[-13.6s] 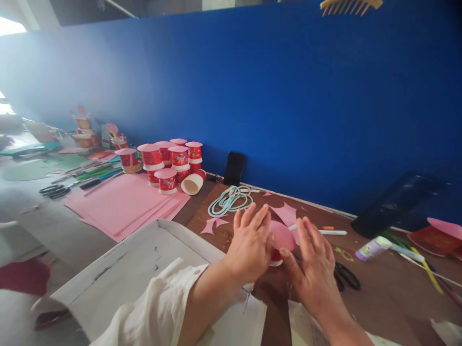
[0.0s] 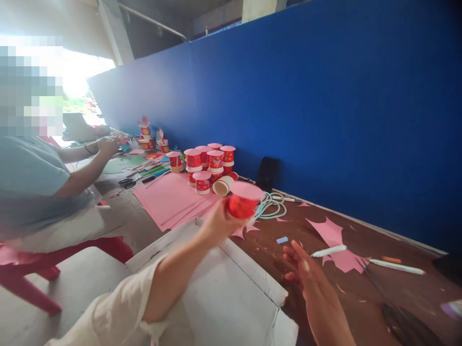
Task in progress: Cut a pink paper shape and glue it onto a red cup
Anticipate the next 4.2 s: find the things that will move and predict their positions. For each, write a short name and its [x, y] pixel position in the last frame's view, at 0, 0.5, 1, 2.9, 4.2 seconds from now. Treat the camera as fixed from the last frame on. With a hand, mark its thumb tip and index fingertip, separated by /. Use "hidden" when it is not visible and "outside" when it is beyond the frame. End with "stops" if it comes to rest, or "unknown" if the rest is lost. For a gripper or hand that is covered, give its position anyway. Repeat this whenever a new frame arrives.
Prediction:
red cup with pink paper top: [243, 203] [203, 166] stops
red paper cup with white rim: hidden hidden hidden [212, 193] [443, 298]
left hand: [250, 219]/[239, 200] [207, 173]/[194, 166] [208, 174]/[194, 169] [217, 199]/[214, 199] [317, 254]/[311, 253]
right hand: [301, 260]/[294, 245] [296, 259]/[287, 251] [295, 259]/[283, 254] [338, 282]/[324, 277] [416, 282]/[433, 284]

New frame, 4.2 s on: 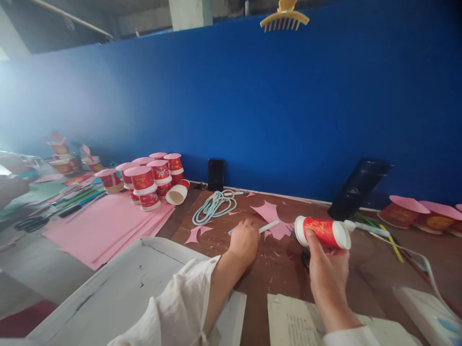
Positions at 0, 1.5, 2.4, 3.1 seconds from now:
white pen: [268, 227] [244, 201] stops
large pink paper offcut: [272, 219] [275, 223] [241, 215] [278, 241]
left hand: [258, 232]/[256, 233] [283, 236]/[274, 228] [235, 219]/[233, 213] [270, 243]/[270, 236]

